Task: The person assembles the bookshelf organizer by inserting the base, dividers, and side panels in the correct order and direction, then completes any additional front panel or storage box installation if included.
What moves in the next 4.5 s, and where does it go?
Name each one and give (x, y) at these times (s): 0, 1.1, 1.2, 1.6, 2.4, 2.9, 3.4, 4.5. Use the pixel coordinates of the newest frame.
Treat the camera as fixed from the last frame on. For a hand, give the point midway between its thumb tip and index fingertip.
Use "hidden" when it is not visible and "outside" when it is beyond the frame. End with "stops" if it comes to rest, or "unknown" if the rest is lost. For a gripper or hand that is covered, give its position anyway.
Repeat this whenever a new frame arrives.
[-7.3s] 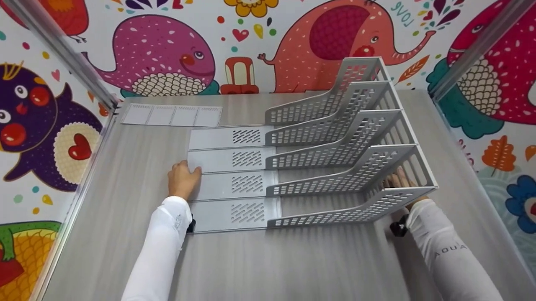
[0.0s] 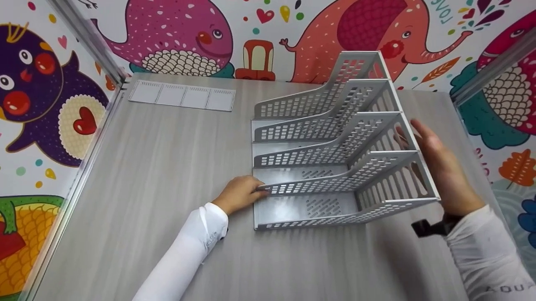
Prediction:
gray perforated divider rack: (345, 152) (324, 144) (322, 143) (322, 144) (317, 143) (311, 141) (316, 141) (316, 147)
wide gray grooved panel: (301, 174) (267, 145) (266, 144) (269, 142) (263, 140) (255, 137) (260, 136) (273, 111)
left hand: (266, 198) (239, 161) (239, 155) (244, 150) (239, 145) (245, 138) (271, 136) (287, 132)
right hand: (415, 137) (403, 148) (401, 150) (404, 154) (396, 168) (382, 172) (379, 182) unknown

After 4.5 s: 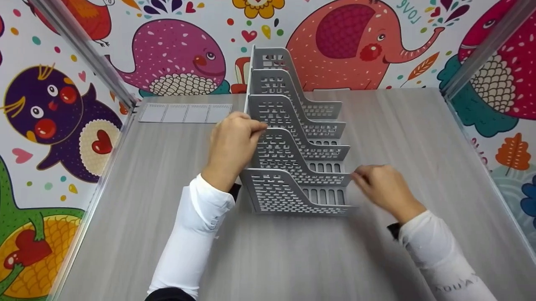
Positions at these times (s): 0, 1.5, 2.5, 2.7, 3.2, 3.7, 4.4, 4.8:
gray perforated divider rack: (291, 142) (280, 122) (278, 126) (279, 127) (280, 131) (288, 137) (327, 178) (327, 178)
wide gray grooved panel: (250, 113) (243, 112) (240, 118) (239, 119) (240, 123) (244, 130) (255, 139) (255, 139)
narrow gray front panel: (185, 113) (185, 112) (194, 130) (202, 138) (203, 87) (216, 48) (307, 46) (326, 48)
left hand: (265, 130) (230, 130) (200, 142) (198, 145) (198, 92) (213, 48) (300, 48) (330, 65)

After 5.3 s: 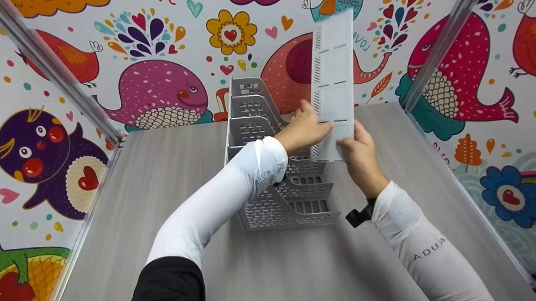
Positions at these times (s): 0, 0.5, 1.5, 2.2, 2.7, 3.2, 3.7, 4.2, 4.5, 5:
gray perforated divider rack: (286, 166) (286, 166) (286, 166) (286, 166) (286, 166) (286, 166) (268, 156) (264, 154) (262, 155) (259, 155)
wide gray grooved panel: (229, 140) (229, 140) (229, 140) (229, 140) (229, 140) (229, 140) (225, 121) (224, 121) (222, 123) (220, 124)
narrow gray front panel: (332, 87) (333, 108) (332, 97) (369, 88) (359, 128) (347, 148) (338, 149) stops
left hand: (318, 114) (342, 120) (337, 110) (349, 117) (347, 144) (303, 137) (266, 130) (264, 125) stops
right hand: (339, 132) (341, 149) (361, 146) (363, 113) (363, 120) (351, 145) (343, 147) stops

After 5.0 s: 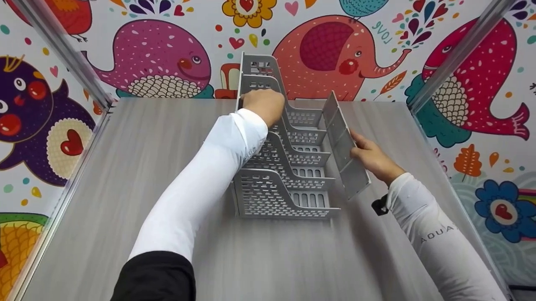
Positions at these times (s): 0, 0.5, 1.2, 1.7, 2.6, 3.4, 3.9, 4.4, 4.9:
narrow gray front panel: (345, 144) (344, 149) (342, 149) (341, 150) (338, 149) stops
right hand: (349, 143) (348, 149) (346, 150) (345, 152) (343, 145) (343, 144) (342, 147) (340, 145) (332, 133)

